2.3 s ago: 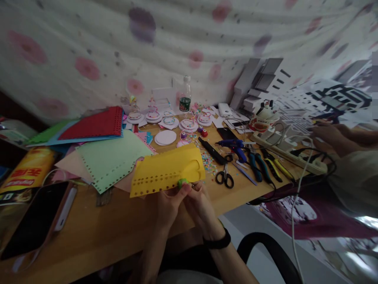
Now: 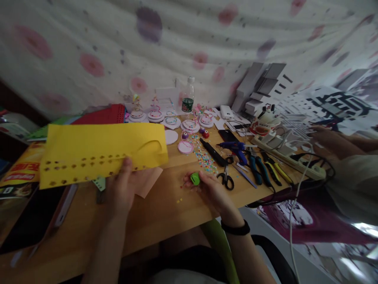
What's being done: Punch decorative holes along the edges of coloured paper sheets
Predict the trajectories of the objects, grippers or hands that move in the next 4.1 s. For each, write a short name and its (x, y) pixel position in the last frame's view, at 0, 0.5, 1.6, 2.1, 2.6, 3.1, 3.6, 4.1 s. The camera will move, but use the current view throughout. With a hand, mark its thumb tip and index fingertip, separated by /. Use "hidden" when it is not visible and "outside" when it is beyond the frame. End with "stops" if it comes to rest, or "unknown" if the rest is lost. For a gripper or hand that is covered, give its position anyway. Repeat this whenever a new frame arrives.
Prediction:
small green craft punch: (195, 179) (201, 173) (220, 175) (218, 181) (220, 183) (222, 183) (225, 182) (226, 182)
left hand: (129, 155)/(124, 149) (131, 182)/(118, 177) (178, 200)/(176, 204) (185, 179)/(181, 178) (186, 181)/(183, 177) (179, 182)/(181, 180) (183, 193)/(181, 196) (187, 179)/(182, 176)
right hand: (199, 171)/(189, 176) (205, 163)/(196, 174) (227, 165)/(214, 173) (224, 172)/(212, 179) (224, 173)/(213, 181) (230, 172)/(216, 181) (232, 172)/(219, 180) (233, 172)/(220, 180)

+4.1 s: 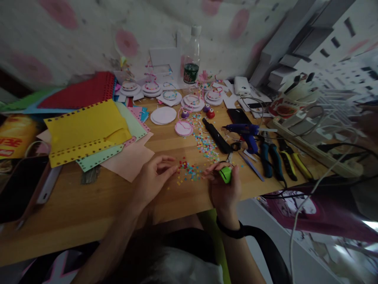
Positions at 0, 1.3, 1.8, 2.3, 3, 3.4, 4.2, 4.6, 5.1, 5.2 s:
small green craft punch: (226, 174) (231, 175) (241, 178) (244, 180) (243, 179) (243, 178) (241, 178) (240, 178) (239, 178) (232, 176)
left hand: (179, 166)/(174, 162) (171, 189)/(166, 189) (170, 184)/(163, 188) (172, 173)/(171, 170) (205, 172)/(206, 166) (194, 171)/(198, 167) (175, 166)/(170, 173) (182, 173)/(180, 174) (182, 163)/(175, 156) (182, 161)/(175, 155)
right hand: (236, 163)/(218, 170) (243, 166)/(224, 171) (255, 171)/(235, 171) (258, 173)/(239, 173) (258, 173)/(238, 173) (256, 172)/(237, 173) (254, 171)/(236, 173) (252, 170)/(234, 172) (250, 169)/(233, 172) (241, 166)/(231, 169)

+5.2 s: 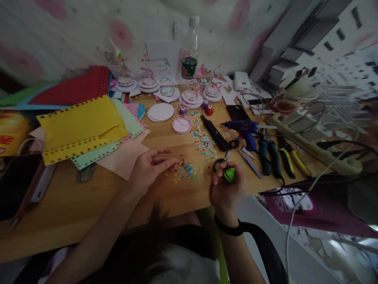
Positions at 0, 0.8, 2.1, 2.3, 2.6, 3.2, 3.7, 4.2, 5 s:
small green craft punch: (229, 174) (191, 182) (184, 180) (185, 180) (185, 180) (184, 181) (183, 188) (182, 189) (184, 191)
left hand: (178, 159)/(172, 152) (171, 175)/(162, 153) (166, 174)/(155, 152) (166, 174)/(155, 152) (167, 174)/(157, 153) (163, 171)/(156, 155) (162, 173)/(151, 153) (159, 175)/(146, 155) (161, 177)/(150, 153)
right hand: (238, 164)/(228, 167) (176, 171)/(175, 175) (170, 169)/(169, 174) (171, 168)/(170, 174) (170, 169)/(169, 174) (169, 172)/(168, 177) (167, 178)/(163, 178) (166, 181)/(162, 184) (166, 182)/(166, 190)

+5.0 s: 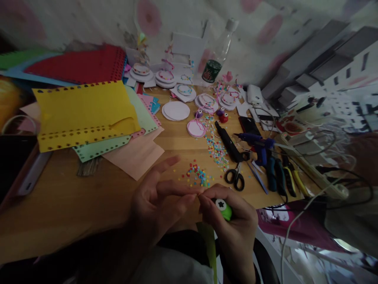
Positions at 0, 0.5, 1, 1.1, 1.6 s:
left hand: (197, 190)/(179, 159) (196, 190)/(179, 158) (196, 192)/(172, 162) (195, 190)/(170, 161) (194, 185)/(176, 163)
right hand: (199, 195)/(199, 205) (199, 195)/(199, 205) (198, 193)/(196, 199) (199, 191)/(197, 199) (200, 192)/(197, 195)

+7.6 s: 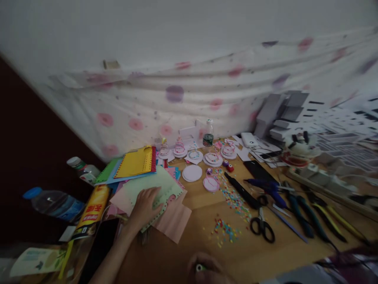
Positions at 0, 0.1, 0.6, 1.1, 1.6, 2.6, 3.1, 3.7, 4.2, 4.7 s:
small green craft punch: (200, 269) (197, 272) (204, 272) (196, 262) hidden hidden outside (211, 270) (204, 257) (202, 250)
light green paper sheet: (154, 189) (148, 192) (148, 192) (140, 188) (171, 225) outside (150, 281) (156, 269) (155, 256) (153, 244)
left hand: (158, 199)/(158, 187) (157, 208)/(159, 196) (155, 213)/(151, 196) (136, 203)/(142, 196) (162, 266)/(152, 241) outside outside outside/(132, 281) (123, 282)/(134, 264) (122, 263)/(130, 248)
right hand: (195, 279)/(188, 275) (195, 275)/(186, 273) (196, 261)/(189, 259) (193, 265)/(187, 259) (174, 242)/(174, 244) outside outside/(199, 245) (191, 271)/(187, 248) (190, 254)/(184, 251) (189, 239)/(191, 243)

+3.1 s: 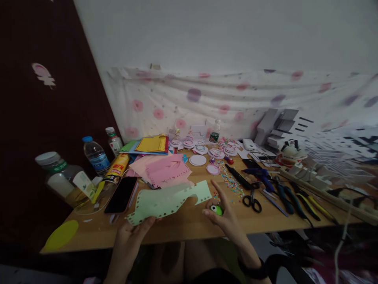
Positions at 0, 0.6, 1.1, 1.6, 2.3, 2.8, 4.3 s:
small green craft punch: (216, 210) (212, 199) (208, 190) (206, 189) (209, 183) (208, 187) hidden
light green paper sheet: (168, 200) (175, 190) (173, 185) (172, 180) (175, 172) (174, 176) (174, 183)
left hand: (154, 214)/(152, 211) (158, 195)/(157, 196) (155, 189)/(156, 193) (153, 181)/(153, 184) (159, 175)/(152, 174) (158, 184)/(147, 177) (158, 181)/(154, 182)
right hand: (203, 208)/(203, 192) (198, 195)/(195, 188) (200, 185)/(193, 190) (199, 178)/(198, 189) (197, 176)/(202, 184) (198, 179)/(202, 189) (180, 187)/(182, 197)

